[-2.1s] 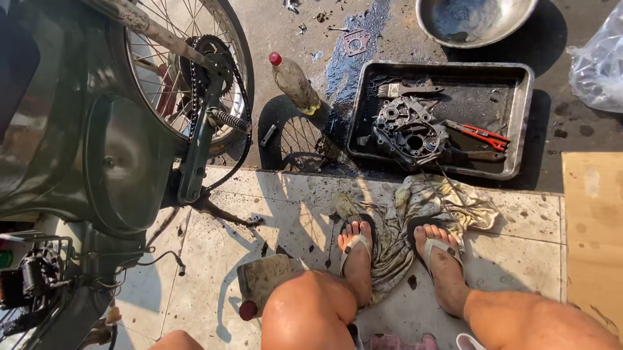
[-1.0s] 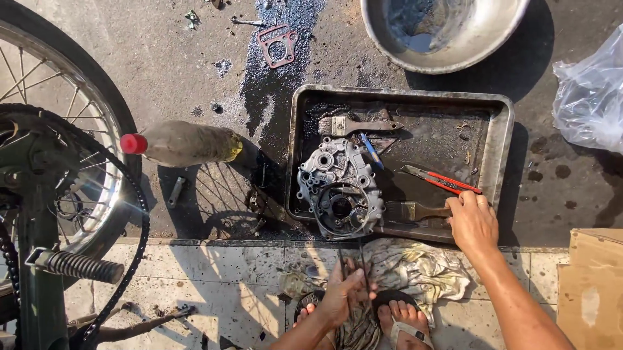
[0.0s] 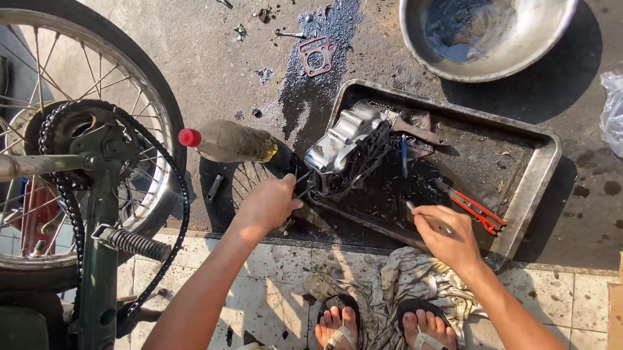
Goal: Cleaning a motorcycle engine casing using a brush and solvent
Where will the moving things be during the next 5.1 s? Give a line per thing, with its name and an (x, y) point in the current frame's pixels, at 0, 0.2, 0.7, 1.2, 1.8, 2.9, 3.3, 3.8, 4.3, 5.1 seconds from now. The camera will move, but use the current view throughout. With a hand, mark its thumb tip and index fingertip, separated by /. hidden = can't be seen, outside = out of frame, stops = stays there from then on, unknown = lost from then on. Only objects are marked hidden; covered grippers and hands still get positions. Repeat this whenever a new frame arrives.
metal engine casing: (350, 151) (363, 155) (353, 152) (340, 157) (350, 155) (350, 161) (348, 156) (346, 149) (348, 147) (358, 146)
wooden-handled paintbrush: (428, 220) (390, 212) (377, 203) (367, 199) (376, 214) (393, 218) stops
red utility knife: (472, 207) (472, 207) (472, 207) (472, 207) (472, 207) (458, 194) (404, 211) (394, 186) (387, 189) (407, 176)
left hand: (301, 208)/(286, 195) (331, 201)/(302, 191) (320, 189)/(304, 195) (311, 195)/(301, 201) (321, 191)/(309, 197) (330, 198)/(309, 197) (325, 192)/(319, 183) (327, 185)/(323, 183) (329, 186)/(323, 185) (331, 180)/(324, 181)
right hand: (419, 217)/(413, 213) (386, 207)/(381, 204) (374, 204)/(368, 202) (373, 207)/(364, 204) (384, 208)/(376, 203) (469, 214)/(478, 192) (408, 221)/(404, 202) (394, 197)/(396, 199) (398, 200)/(398, 198) (411, 188)/(402, 174)

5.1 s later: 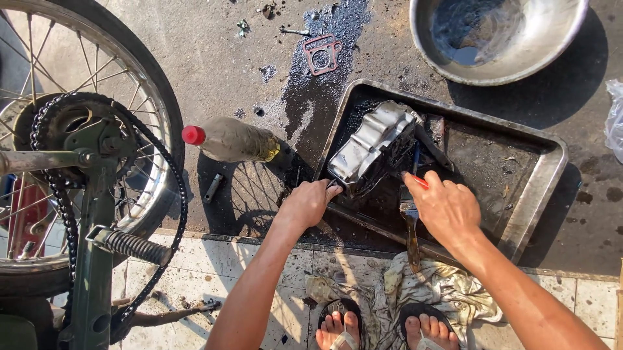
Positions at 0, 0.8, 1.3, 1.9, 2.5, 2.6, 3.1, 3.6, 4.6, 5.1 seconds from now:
wooden-handled paintbrush: (410, 223) (410, 223) (413, 215) (425, 222) (416, 173) (418, 164) (415, 167) (409, 195) (404, 185) (409, 189)
red utility knife: (416, 181) (425, 197) (489, 229) stops
left hand: (337, 184)/(328, 184) (335, 185)/(325, 190) (330, 184)/(323, 198) (337, 184)/(320, 187) (335, 181)/(326, 193) (335, 180)/(325, 190) (335, 179)/(326, 191) (335, 180)/(323, 199) stops
right hand: (418, 193)/(409, 179) (424, 206)/(418, 191) (415, 226)/(408, 222) (409, 225)/(403, 217) (386, 172)/(391, 163) (389, 167)/(396, 157) (388, 166)/(393, 159) (385, 192)/(387, 183) (385, 191)/(381, 187) (395, 193)/(387, 190)

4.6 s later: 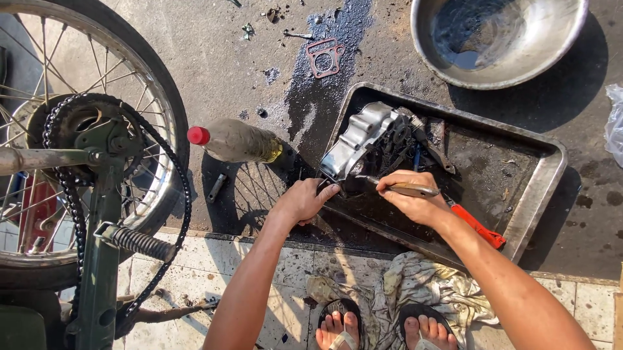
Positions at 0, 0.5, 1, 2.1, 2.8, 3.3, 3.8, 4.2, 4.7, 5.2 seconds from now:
metal engine casing: (367, 147) (372, 147) (373, 147) (377, 148) (375, 145) (374, 145) (373, 142) (378, 144) (380, 146) (382, 148)
wooden-handled paintbrush: (399, 188) (399, 189) (402, 204) (407, 191) (403, 197) (400, 187) (405, 182) (406, 204) (395, 214) (406, 208)
left hand: (332, 184)/(321, 198) (335, 185)/(323, 200) (342, 184)/(324, 191) (350, 190)/(329, 191) (347, 187)/(324, 204) (341, 179)/(323, 199) (344, 179)/(324, 201) (348, 182)/(326, 204) (352, 184)/(327, 202) (354, 182)/(328, 200)
right hand: (383, 193)/(379, 189) (393, 194)/(385, 191) (394, 202)/(385, 198) (399, 195)/(396, 190) (398, 195)/(389, 190) (399, 181)/(390, 178) (399, 185)/(394, 179) (393, 200)/(387, 197) (387, 205)/(379, 201) (398, 206)/(390, 202)

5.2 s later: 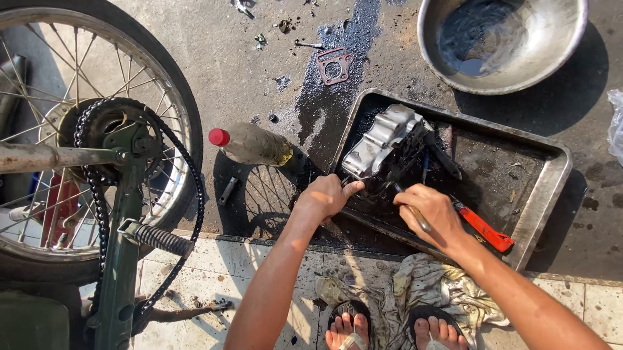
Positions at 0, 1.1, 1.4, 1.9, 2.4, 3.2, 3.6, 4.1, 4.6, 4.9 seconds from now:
metal engine casing: (386, 148) (382, 150) (376, 148) (376, 149) (374, 150) (393, 155) (387, 148) (378, 169) stops
wooden-handled paintbrush: (411, 206) (418, 187) (409, 178) (417, 162) (406, 180) (416, 233) (419, 233) (414, 185) (416, 177) (425, 167)
left hand: (360, 181)/(334, 200) (352, 186)/(329, 203) (343, 183)/(329, 207) (343, 183)/(329, 204) (342, 184)/(327, 205) (368, 188)/(340, 150) (363, 172)/(347, 140) (358, 178)/(336, 158) (359, 173)/(339, 166) (360, 170)/(340, 167)
right hand: (403, 204)/(395, 201) (400, 188)/(395, 184) (392, 179)/(386, 175) (393, 166)/(396, 160) (401, 179)/(394, 177) (418, 233)/(412, 229) (422, 229)/(412, 224) (408, 187)/(402, 184) (408, 181)/(398, 177) (411, 171)/(405, 165)

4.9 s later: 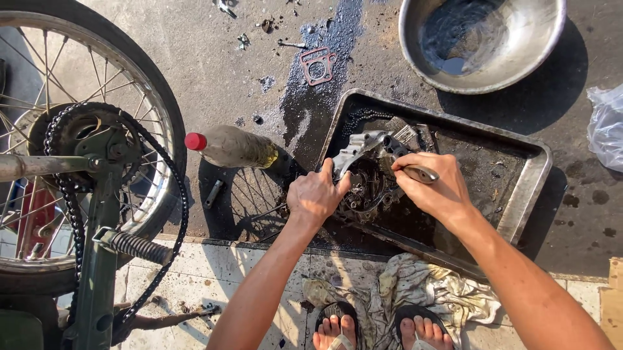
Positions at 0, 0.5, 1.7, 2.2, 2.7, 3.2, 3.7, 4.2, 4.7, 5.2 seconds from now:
metal engine casing: (368, 173) (367, 164) (367, 161) (372, 159) (374, 156) (375, 156) (374, 156) (376, 158) (370, 156) (370, 158)
wooden-handled paintbrush: (411, 170) (420, 163) (412, 157) (422, 149) (412, 223) (420, 180) (421, 178) (416, 202) (417, 221) (434, 187)
left hand: (347, 172)/(328, 169) (356, 153)/(329, 158) (361, 151)/(329, 152) (365, 146)/(333, 142) (362, 139)/(330, 144) (362, 141)/(332, 142) (359, 155)/(336, 142) (367, 169)/(347, 144) (364, 165)/(342, 141) (356, 156)/(333, 142)
right hand: (397, 174)/(391, 168) (399, 166)/(395, 161) (399, 163)/(395, 159) (409, 153)/(404, 147) (407, 226)/(401, 219) (397, 188)/(396, 179) (405, 184)/(400, 180) (404, 205)/(392, 202) (418, 220)/(410, 216) (416, 193)/(412, 189)

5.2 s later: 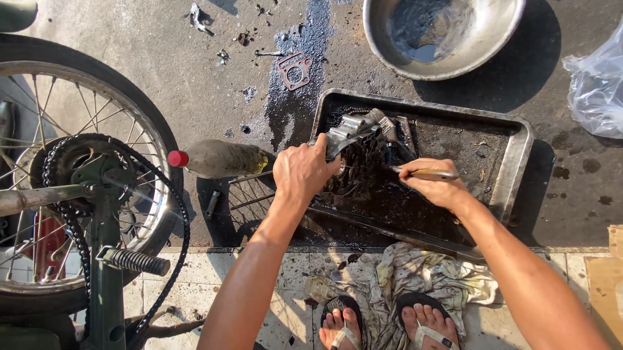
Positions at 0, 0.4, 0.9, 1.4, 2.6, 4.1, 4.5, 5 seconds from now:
wooden-handled paintbrush: (423, 174) (404, 173) (410, 165) (404, 174) (414, 212) (401, 195) (409, 217) (403, 157)
left hand: (340, 154)/(317, 144) (331, 148)/(309, 145) (333, 147)/(310, 145) (331, 152)/(311, 149) (327, 155)/(307, 148) (324, 148)/(305, 144) (327, 155)/(306, 146) (329, 156)/(310, 149)
right hand: (406, 182)/(401, 179) (397, 183)/(389, 181) (404, 176)/(391, 171) (400, 182)/(388, 181) (411, 214)/(403, 209) (392, 202)/(386, 201) (410, 219)/(403, 214) (385, 161)/(387, 156)

